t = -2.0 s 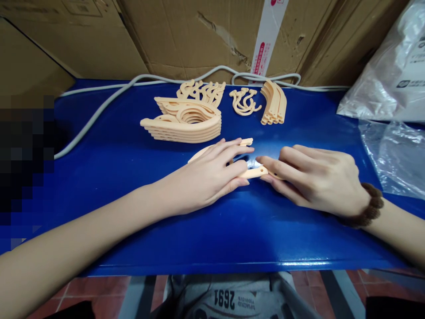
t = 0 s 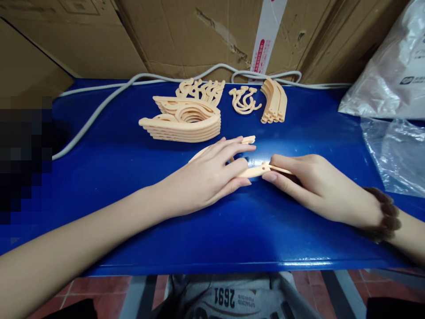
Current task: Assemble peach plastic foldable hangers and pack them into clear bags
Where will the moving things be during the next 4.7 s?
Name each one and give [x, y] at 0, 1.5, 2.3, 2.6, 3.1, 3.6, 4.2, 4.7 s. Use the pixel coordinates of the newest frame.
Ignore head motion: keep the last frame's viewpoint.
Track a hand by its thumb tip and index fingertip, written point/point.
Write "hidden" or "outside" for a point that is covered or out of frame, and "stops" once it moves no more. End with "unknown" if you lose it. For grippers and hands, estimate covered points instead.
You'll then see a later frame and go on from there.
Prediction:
peach foldable hanger: [242, 162] [242, 164] [243, 165] [242, 165] [242, 166] [245, 169] [245, 172] [246, 173]
left hand: [249, 181]/[245, 176] [247, 180]/[243, 179] [246, 180]/[240, 178] [246, 181]/[241, 178] [246, 181]/[240, 179] [246, 186]/[241, 183] [247, 189]/[241, 186] [247, 189]/[240, 188]
right hand: [262, 175]/[277, 185] [268, 175]/[279, 175] [266, 174]/[285, 181] [266, 175]/[286, 182] [266, 175]/[287, 180] [264, 180]/[288, 185] [262, 185]/[288, 189] [259, 195]/[288, 194]

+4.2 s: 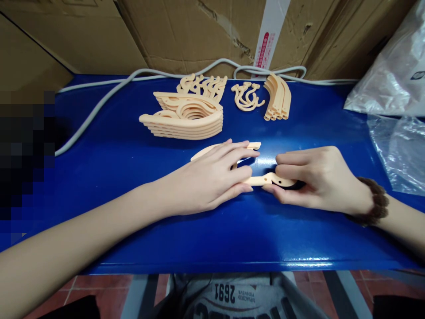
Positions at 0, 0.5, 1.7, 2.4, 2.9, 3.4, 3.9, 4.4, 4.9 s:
peach foldable hanger: [248, 170] [249, 172] [242, 174] [240, 174] [237, 180] [232, 181] [238, 172] [237, 171] [256, 178]
left hand: [250, 188]/[243, 185] [250, 188]/[243, 187] [241, 168]/[255, 145] [245, 170]/[255, 143] [245, 168]/[252, 146] [244, 166]/[252, 148] [238, 167]/[254, 152] [229, 157]/[255, 157] [233, 178]/[262, 148]
right hand: [266, 184]/[293, 189] [263, 194]/[292, 194] [266, 192]/[269, 187] [272, 191]/[267, 180] [260, 251]/[250, 214] [254, 245]/[246, 220] [267, 197]/[254, 197] [273, 175]/[259, 178] [270, 167]/[266, 158]

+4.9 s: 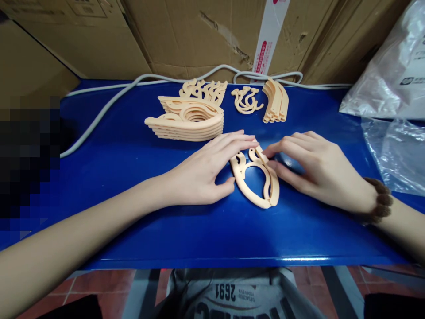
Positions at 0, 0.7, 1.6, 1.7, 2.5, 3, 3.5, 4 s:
peach foldable hanger: [255, 177] [252, 157] [251, 160] [250, 159] [247, 157] [185, 92] [186, 106] [187, 108]
left hand: [233, 178]/[260, 149] [245, 180]/[263, 132] [244, 185]/[262, 132] [245, 185]/[262, 133] [242, 175]/[257, 130] [191, 113]/[180, 63] [179, 123]/[185, 81] [180, 126]/[188, 83]
right hand: [268, 167]/[265, 158] [275, 152]/[284, 167] [272, 154]/[288, 169] [272, 155]/[288, 168] [278, 148]/[285, 168] [264, 181]/[251, 160] stops

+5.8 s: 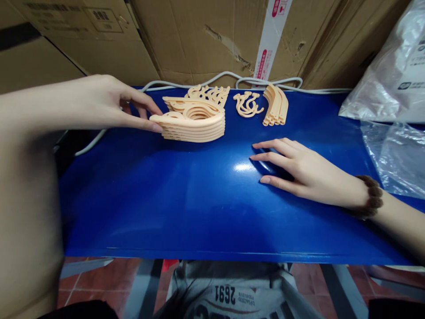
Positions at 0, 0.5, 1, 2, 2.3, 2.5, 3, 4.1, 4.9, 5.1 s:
right hand: [262, 180]/[250, 160] [263, 180]/[250, 160] [262, 180]/[250, 160] [263, 181]/[250, 161] [262, 181]/[250, 160] [262, 180]/[250, 161] [261, 181]/[255, 151] [278, 121]/[280, 119] [281, 100]/[290, 94] [286, 101]/[292, 94]

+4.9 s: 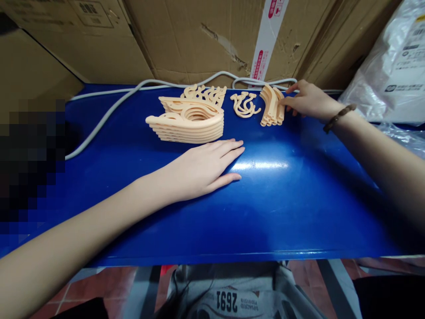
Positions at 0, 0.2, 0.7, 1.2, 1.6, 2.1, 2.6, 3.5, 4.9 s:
curved peach hanger arm: [280, 104] [284, 104] [273, 130] [251, 193] [246, 200] [242, 207] [232, 204] [219, 167] [229, 160]
peach hanger hook: [243, 109] [243, 109] [243, 109] [243, 109] [243, 109] [243, 109] [243, 105] [280, 132] [278, 140]
right hand: [278, 100]/[286, 94] [282, 101]/[288, 94] [277, 135]/[270, 128] [257, 176]/[251, 165] [251, 102]/[249, 107] [236, 99]/[249, 105] [242, 92]/[245, 100] [263, 146]/[265, 147] [268, 150]/[276, 138]

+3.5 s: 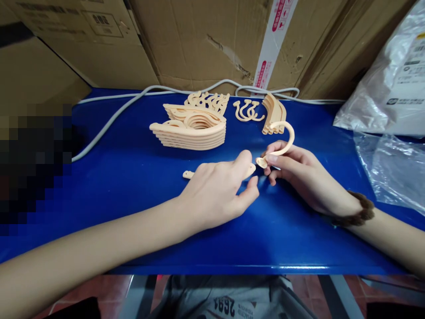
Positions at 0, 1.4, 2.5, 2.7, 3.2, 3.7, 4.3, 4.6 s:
curved peach hanger arm: [220, 175] [230, 170] [227, 173] [228, 172] [229, 174] [228, 174] [225, 173] [224, 172]
peach hanger hook: [282, 144] [280, 151] [282, 153] [283, 152] [281, 153] [283, 153] [285, 154] [287, 154]
left hand: [252, 177]/[245, 177] [257, 176]/[253, 176] [258, 184]/[251, 175] stops
right hand: [265, 158]/[267, 157] [270, 162]/[277, 149] [265, 164]/[280, 151] [267, 162]/[285, 150] [269, 164]/[284, 152] [266, 169]/[285, 152] [263, 172]/[289, 153] [262, 171]/[292, 153]

